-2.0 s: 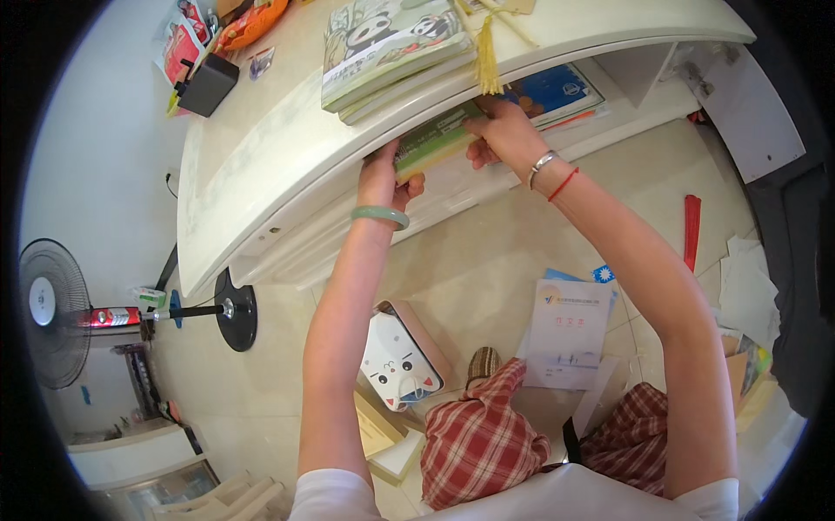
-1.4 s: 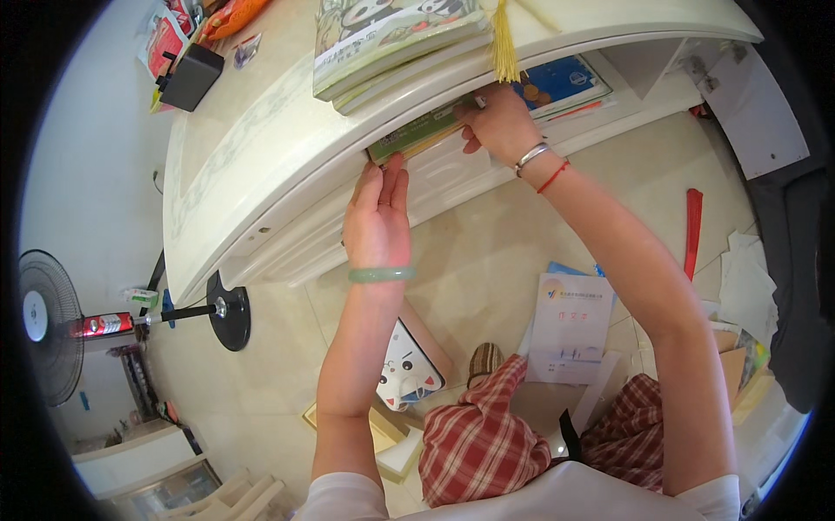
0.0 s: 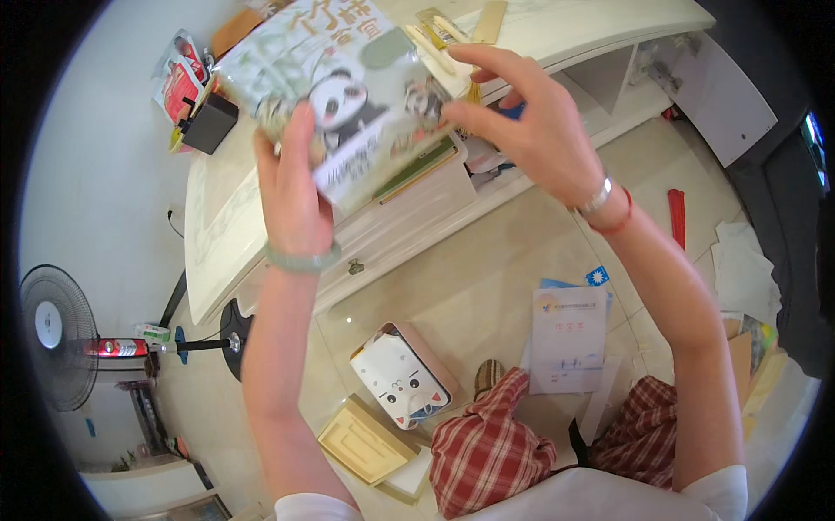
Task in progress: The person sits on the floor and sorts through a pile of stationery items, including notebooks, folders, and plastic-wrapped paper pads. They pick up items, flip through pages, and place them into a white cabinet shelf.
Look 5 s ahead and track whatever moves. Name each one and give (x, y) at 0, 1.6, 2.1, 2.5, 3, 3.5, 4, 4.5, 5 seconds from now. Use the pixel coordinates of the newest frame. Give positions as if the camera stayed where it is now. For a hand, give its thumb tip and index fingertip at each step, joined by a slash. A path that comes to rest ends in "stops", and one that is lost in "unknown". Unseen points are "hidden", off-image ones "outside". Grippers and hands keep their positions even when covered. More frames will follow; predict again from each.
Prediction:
stack of books with panda cover: (337, 98) (500, 265) (457, 166) (416, 168) (413, 171) (421, 155) stops
white exercise book: (568, 339) (568, 339) (568, 339) (568, 339) (568, 339) (568, 339) (569, 340) (579, 323) (586, 308)
left hand: (307, 110)/(301, 98) (476, 269)/(478, 262) (436, 201)/(444, 193) (382, 189)/(393, 186) (392, 198)/(390, 202) (477, 250)/(481, 251) (535, 345)/(525, 335) (562, 315)/(558, 306) (562, 297)/(553, 285)
right hand: (457, 116)/(462, 52) (540, 284)/(551, 243) (493, 147)/(494, 141) (437, 140)/(447, 122) (441, 143)/(442, 130) (546, 77)/(537, 70) (621, 344)/(618, 340) (617, 349)/(618, 345) (621, 338)/(625, 321)

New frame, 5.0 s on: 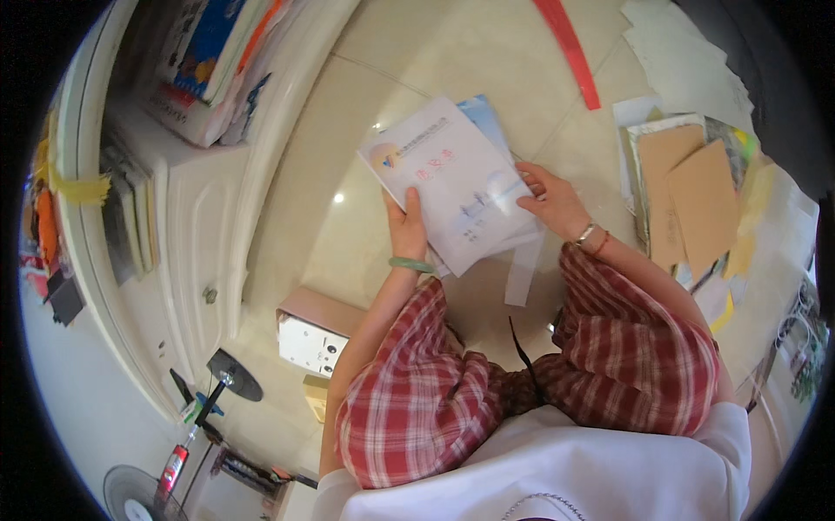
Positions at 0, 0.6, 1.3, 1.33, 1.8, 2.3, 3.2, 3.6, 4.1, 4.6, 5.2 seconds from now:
white exercise book: (447, 185) (525, 153) (503, 204) (496, 220) (486, 232) (506, 213) (550, 168) (554, 161) (576, 204) stops
blue and white exercise book: (484, 120) (484, 120) (484, 120) (484, 120) (484, 120) (484, 120) (464, 188) (469, 147) (513, 159) (528, 188) (534, 185)
left hand: (407, 189)/(395, 176) (476, 133)/(455, 96) (481, 211)/(482, 210) (475, 224)/(476, 223) (446, 243)/(457, 232) (458, 220)/(470, 203) (433, 192)/(418, 188) (421, 141)/(411, 135) (532, 197)/(512, 167) (475, 183)/(482, 184) (475, 187)/(485, 182)
right hand: (517, 199)/(515, 172) (572, 183)/(558, 154) (539, 198)/(518, 189) (539, 201)/(514, 198) (555, 195)/(515, 203) (576, 184)/(533, 187) (581, 181)/(580, 159) (568, 168)/(575, 140) (524, 222)/(541, 170) (583, 178)/(541, 169) (583, 178)/(546, 173)

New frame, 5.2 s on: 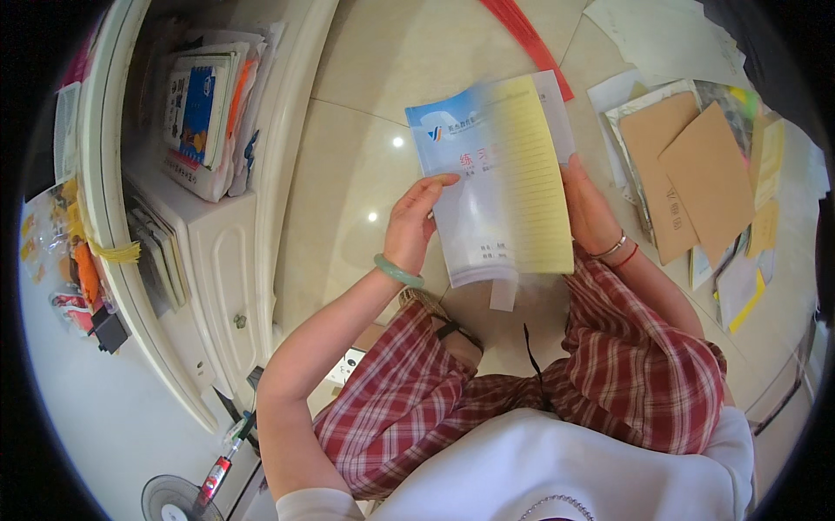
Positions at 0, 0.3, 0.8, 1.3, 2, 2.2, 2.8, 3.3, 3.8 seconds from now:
blue and white exercise book: (493, 180) (532, 190) (523, 158) (500, 149) (514, 131) stops
plain brown kraft notebook: (708, 178) (708, 178) (708, 178) (725, 184) (683, 136) (607, 147) (735, 130) (732, 127) (760, 141)
brown kraft notebook with printed title: (648, 167) (648, 167) (648, 167) (648, 167) (648, 167) (648, 167) (669, 170) (691, 166) (695, 153)
left hand: (442, 192)/(454, 184) (488, 210)/(494, 190) (485, 174)/(459, 155) (458, 171)/(432, 152) (503, 159)/(507, 155) (512, 147)/(513, 144) (506, 196)/(511, 190) (513, 203)/(519, 198) (504, 209)/(510, 205)
right hand: (572, 160)/(532, 162) (582, 184)/(572, 180) (583, 174)/(588, 153) (681, 191)/(697, 148) (730, 172)/(724, 149) (666, 174)/(655, 154) (694, 201)/(717, 171) (701, 229)/(705, 205) (673, 232)/(682, 209)

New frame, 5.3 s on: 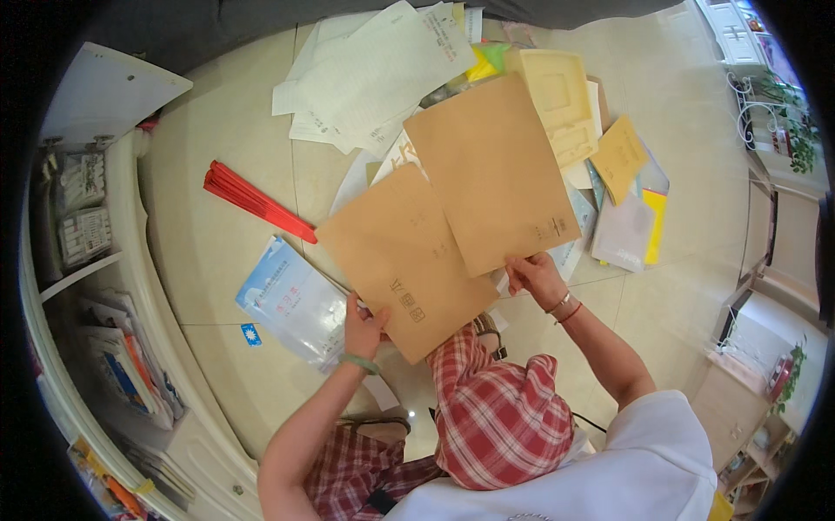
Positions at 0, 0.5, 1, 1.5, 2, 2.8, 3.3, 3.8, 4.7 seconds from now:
plain brown kraft notebook: (493, 172) (511, 148) (426, 204) (416, 219) (421, 198) (417, 198) (420, 199) (357, 169) (357, 169)
brown kraft notebook with printed title: (402, 260) (417, 226) (465, 278) (443, 301) (428, 289) (429, 292) (435, 286) hidden hidden
cream plastic tray: (561, 104) (561, 104) (521, 123) (533, 276) (527, 286) stops
yellow exercise book: (618, 159) (618, 159) (618, 159) (618, 159) (618, 159) (619, 147) (569, 156) (409, 232) (414, 244)
left hand: (388, 305)/(367, 285) (398, 269)/(376, 248) (403, 265)/(380, 250) (393, 258)/(381, 256) (380, 253)/(369, 255) (377, 253)/(378, 266) (381, 232)/(395, 261) (384, 248)/(392, 236) (392, 261)/(369, 220)
right hand: (513, 254)/(512, 256) (620, 183)/(607, 176) (549, 160)/(579, 133) (566, 267)/(572, 227) (596, 207)/(610, 191) (600, 175)/(617, 155) (587, 206)/(587, 176) (488, 258)/(490, 218) (459, 268)/(448, 227)

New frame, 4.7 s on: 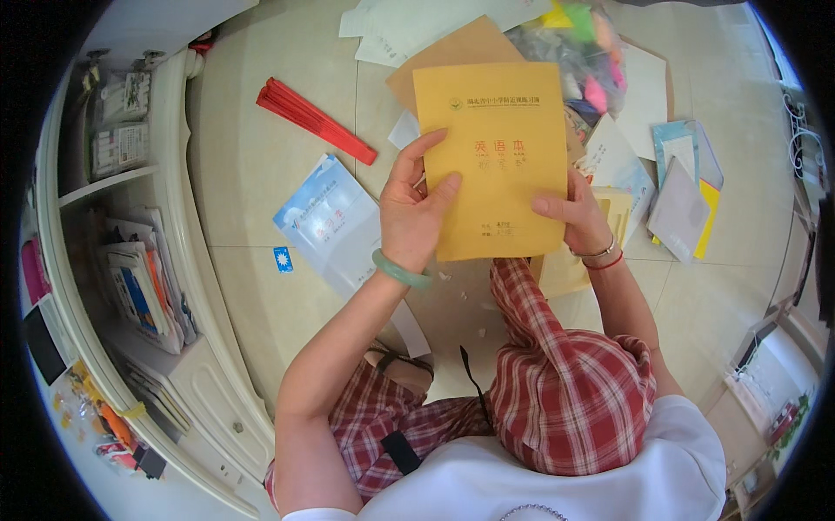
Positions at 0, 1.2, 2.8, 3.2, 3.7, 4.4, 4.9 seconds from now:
yellow exercise book: (493, 159) (488, 170) (346, 243) (331, 231) stops
grey Wander notebook: (678, 210) (678, 210) (678, 210) (687, 212) (700, 199) (410, 190) (439, 199)
teal plastic-wrapped packet: (675, 147) (675, 147) (675, 147) (675, 147) (687, 180) (676, 183) (676, 183)
left hand: (463, 178)/(444, 133) (446, 191)/(460, 187) (329, 263)/(325, 263) (370, 241)/(370, 238) (395, 238)/(399, 233) (409, 192)/(414, 181) (406, 187)/(431, 187)
right hand: (533, 199)/(523, 159) (574, 155)/(517, 154) (484, 207)/(470, 193) (656, 174)/(671, 173) (695, 209)/(695, 210) (547, 196)/(534, 191) (471, 176)/(434, 185)

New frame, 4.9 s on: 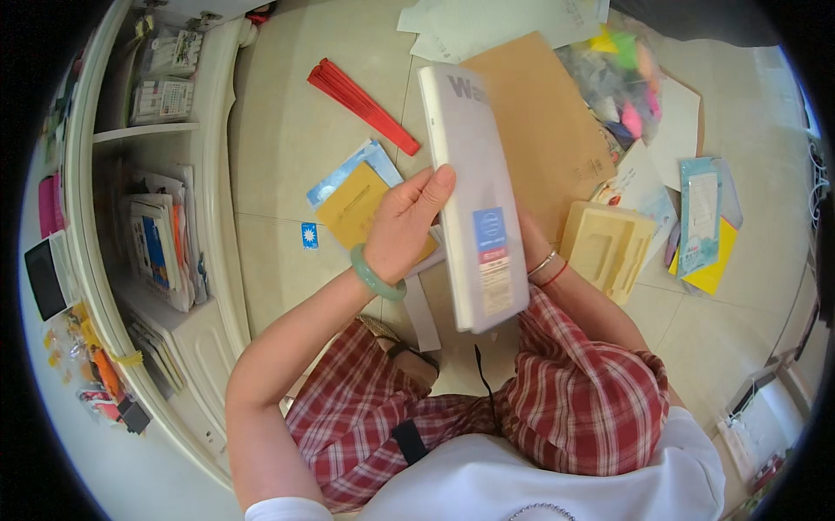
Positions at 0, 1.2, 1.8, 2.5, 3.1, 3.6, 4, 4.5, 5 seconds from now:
blue and white exercise book: (355, 165) (355, 165) (355, 165) (346, 176) (323, 121) (470, 161) (495, 151) (419, 185) (389, 191)
yellow exercise book: (355, 208) (355, 208) (355, 208) (378, 226) (360, 196) (482, 247) (437, 202) (427, 199) (394, 202)
grey Wander notebook: (475, 195) (508, 215) (509, 219) (519, 217) (515, 213) (481, 134) (435, 96) (414, 172) (396, 179)
left hand: (450, 177)/(470, 182) (426, 202)/(449, 205) (430, 210)/(453, 210) (351, 230)/(330, 236) (314, 197)/(318, 184) (445, 227)/(426, 213) (396, 191)/(374, 187) (375, 213)/(334, 202) (372, 220)/(368, 204)
right hand: (506, 179)/(470, 183) (515, 202)/(460, 213) (515, 204)/(458, 217) (508, 208)/(456, 227) (500, 222)/(460, 242) (490, 211)/(452, 228) (537, 164)/(499, 164) (469, 203)/(468, 178) (447, 204)/(450, 185)

